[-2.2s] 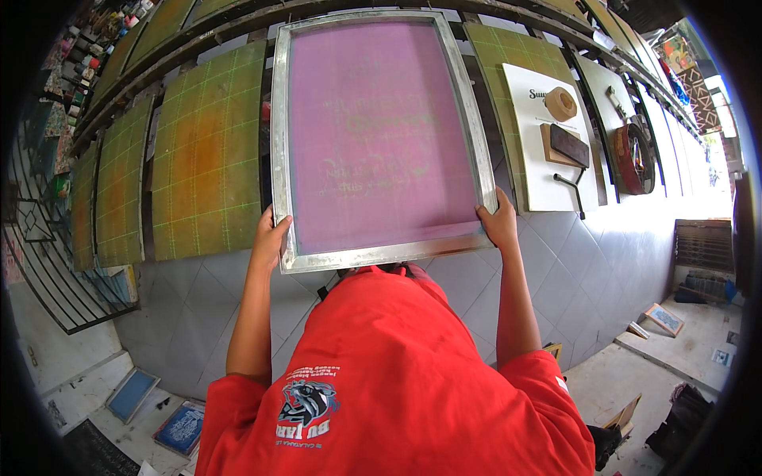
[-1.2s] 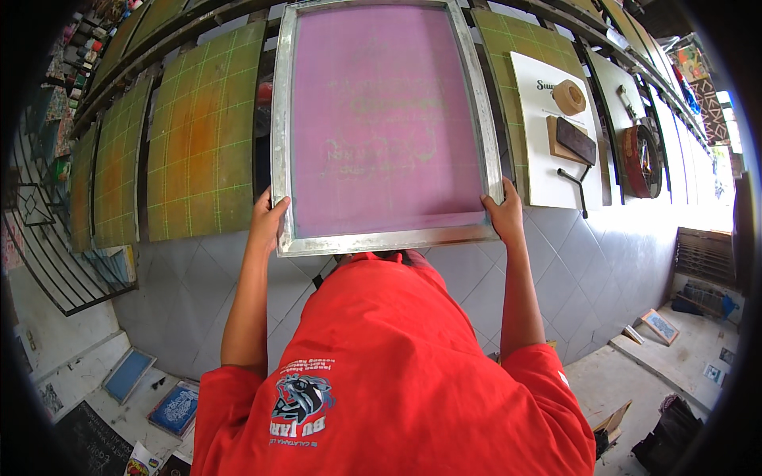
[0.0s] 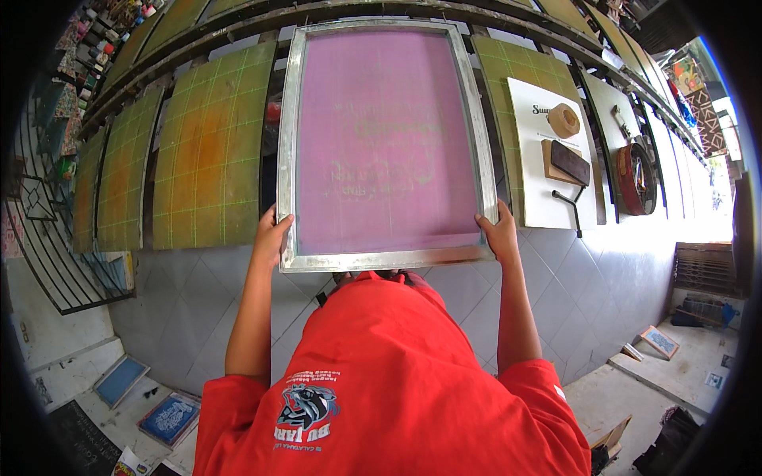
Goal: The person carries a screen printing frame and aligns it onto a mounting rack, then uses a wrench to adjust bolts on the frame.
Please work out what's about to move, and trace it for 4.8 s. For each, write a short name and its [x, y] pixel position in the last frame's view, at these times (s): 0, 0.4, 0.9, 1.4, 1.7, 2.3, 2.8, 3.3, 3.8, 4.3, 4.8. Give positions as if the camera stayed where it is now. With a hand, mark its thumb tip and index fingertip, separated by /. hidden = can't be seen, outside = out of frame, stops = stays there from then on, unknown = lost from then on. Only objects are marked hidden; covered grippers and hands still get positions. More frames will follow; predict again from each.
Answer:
aluminium screen printing frame with pink mesh: [382, 138] [382, 138] [377, 145] [365, 141] [359, 143] [369, 130] [369, 130] [369, 130] [369, 130] [369, 130] [378, 133]
dark open-ended wrench: hidden hidden hidden hidden hidden hidden hidden hidden [641, 200] [511, 255] [505, 215]
left hand: [292, 216]/[291, 203] [291, 217]/[290, 204] [284, 217]/[283, 203] [276, 221]/[270, 205] [274, 224]/[266, 206] [353, 177]/[343, 155] [596, 241]/[599, 233] [599, 262]/[598, 251] [521, 345]/[517, 336] [419, 367]/[413, 356] [335, 318]/[331, 305]
right hand: [479, 218]/[490, 199] [478, 218]/[491, 199] [506, 213]/[521, 200] [572, 217]/[578, 212] [578, 226]/[583, 221] [576, 266]/[576, 261] [643, 204]/[642, 200] [633, 202]/[633, 198] [635, 201]/[634, 198] [497, 276]/[507, 242] [490, 220]/[500, 203]

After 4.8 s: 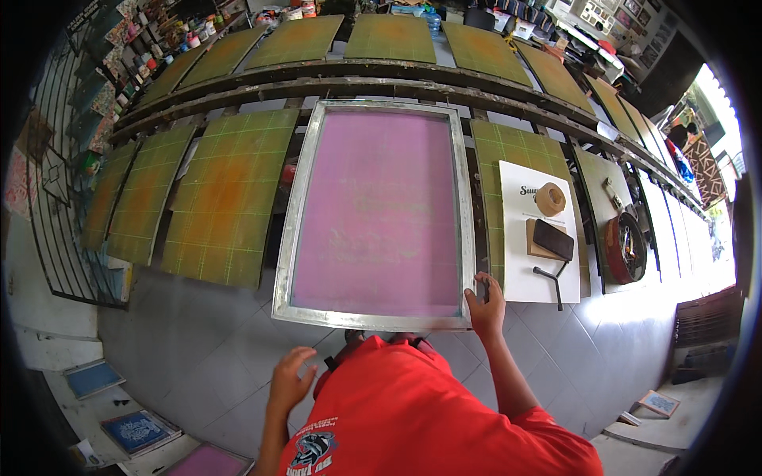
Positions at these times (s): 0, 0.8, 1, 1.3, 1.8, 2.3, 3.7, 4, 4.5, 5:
aluminium screen printing frame with pink mesh: [379, 208] [384, 215] [380, 217] [382, 220] [381, 219] [378, 226] [381, 221] [382, 210] [384, 220] [385, 216]
dark open-ended wrench: [485, 289] [458, 301] [463, 308] [459, 310] [457, 313] [458, 312] [468, 311] [492, 321] [487, 302] [484, 300]
left hand: [315, 365]/[314, 352] [329, 105]/[329, 99] [334, 107]/[331, 105] [331, 106]/[326, 99] [331, 106]/[327, 98] [328, 104]/[323, 96] [327, 99]/[317, 104] [287, 182]/[281, 175] [288, 301]/[284, 285] [289, 296]/[289, 286]
right hand: [469, 294]/[480, 279] [451, 298]/[456, 290] [457, 308]/[461, 299] [455, 305]/[460, 296] [458, 312]/[459, 297] [458, 312]/[460, 295] [462, 307]/[468, 297] [479, 320]/[481, 320] [477, 303]/[471, 307] [475, 302]/[473, 310]

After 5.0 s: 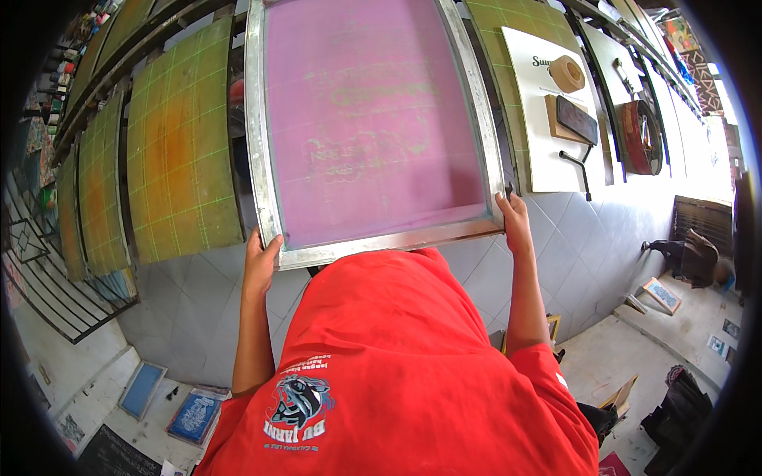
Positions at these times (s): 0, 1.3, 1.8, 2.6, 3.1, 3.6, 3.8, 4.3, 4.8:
dark open-ended wrench: [508, 190] [507, 192] [508, 192] [507, 190] [506, 190] [506, 190] [507, 190] [510, 189] [415, 137]
left hand: [280, 236]/[277, 223] [281, 235]/[276, 220] [281, 234]/[277, 225] [279, 233]/[276, 221] [279, 233]/[276, 223] [280, 232]/[277, 226] [280, 233]/[277, 226] [276, 234]/[254, 215] [335, 130]/[318, 108]
right hand: [498, 194]/[496, 203] [497, 195]/[493, 202] [497, 194]/[496, 204] [496, 193]/[498, 206] [495, 193]/[498, 206] [495, 192]/[497, 205] [495, 193]/[493, 201] [505, 195]/[503, 195] [421, 148]/[416, 138]

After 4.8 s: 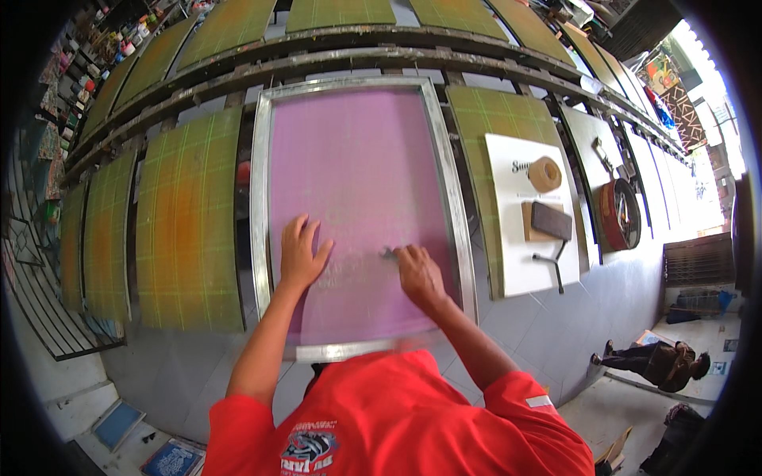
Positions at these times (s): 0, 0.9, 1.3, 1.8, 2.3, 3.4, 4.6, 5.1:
dark open-ended wrench: [398, 255] [398, 258] [398, 258] [398, 258] [398, 258] [402, 257] [404, 239] [424, 218]
left hand: [328, 244]/[314, 221] [332, 257]/[317, 234] [332, 256]/[316, 234] [332, 257]/[317, 234] [331, 257]/[317, 233] [332, 245]/[318, 225] [308, 169]/[297, 150] [273, 102]/[271, 94]
right hand: [403, 263]/[399, 254] [415, 73]/[425, 77] [413, 73]/[423, 77] [413, 72]/[422, 76] [414, 72]/[421, 75] [419, 241]/[422, 229] [416, 248]/[417, 240] [433, 228]/[434, 220]

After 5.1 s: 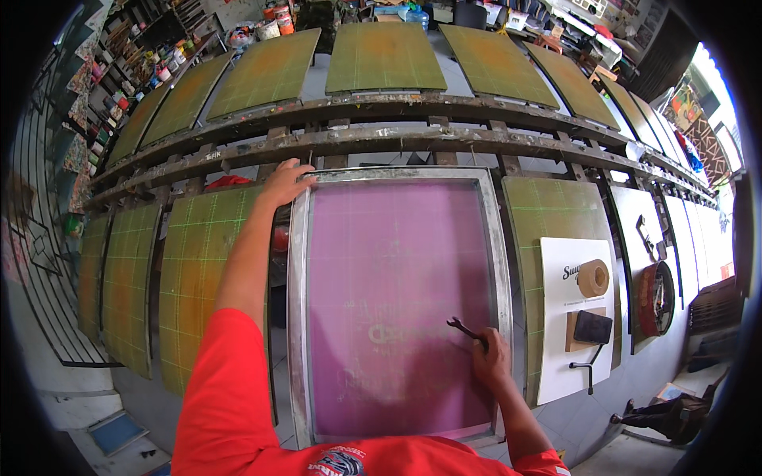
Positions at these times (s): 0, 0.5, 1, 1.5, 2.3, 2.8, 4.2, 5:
dark open-ended wrench: [470, 332] [474, 331] [476, 330] [473, 330] [475, 329] [482, 318] [494, 152] [483, 154]
left hand: [313, 180]/[310, 168] [307, 166]/[308, 168] [295, 166]/[295, 170] [280, 162]/[282, 164] [295, 173]/[291, 166] [308, 176]/[302, 165] [312, 178]/[307, 167] [311, 178]/[307, 168]
right hand: [478, 343]/[481, 335] [481, 342]/[484, 334] [483, 340]/[486, 332] [480, 341]/[483, 333] [481, 339]/[484, 331] [488, 334]/[489, 319] [480, 159]/[487, 166] [476, 149]/[487, 168]

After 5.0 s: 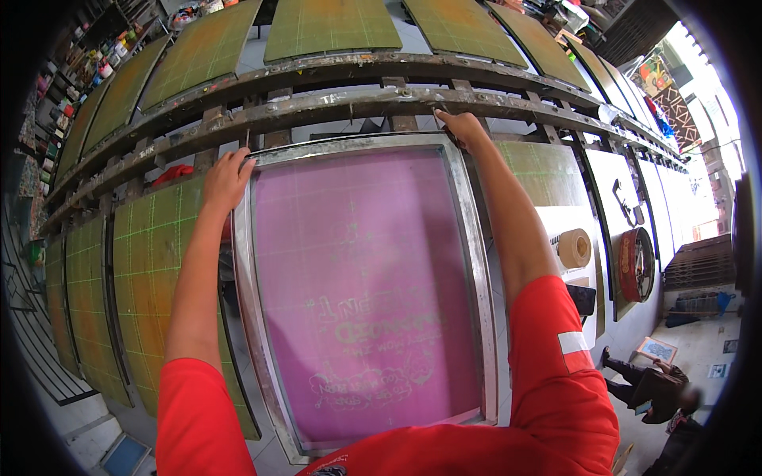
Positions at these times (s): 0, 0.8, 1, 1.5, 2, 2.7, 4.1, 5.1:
aluminium screen printing frame with pink mesh: [362, 286] [363, 289] [363, 288] [363, 289] [361, 288] [360, 287] [365, 289] [343, 273]
dark open-ended wrench: [445, 117] [469, 111] [460, 124] [454, 124] [437, 104] [458, 120] [466, 124] [277, 123]
left hand: [250, 162]/[246, 151] [250, 162]/[246, 151] [250, 162]/[246, 151] [249, 162]/[245, 151] [252, 161]/[247, 151] [248, 164]/[243, 151] [253, 161]/[249, 153] [252, 218]/[244, 220]
right hand: [438, 111]/[450, 131] [472, 99]/[464, 111] [470, 105]/[465, 116] [465, 105]/[458, 118] [430, 111]/[444, 107] [467, 105]/[459, 119] [466, 114]/[463, 121] [266, 125]/[268, 127]

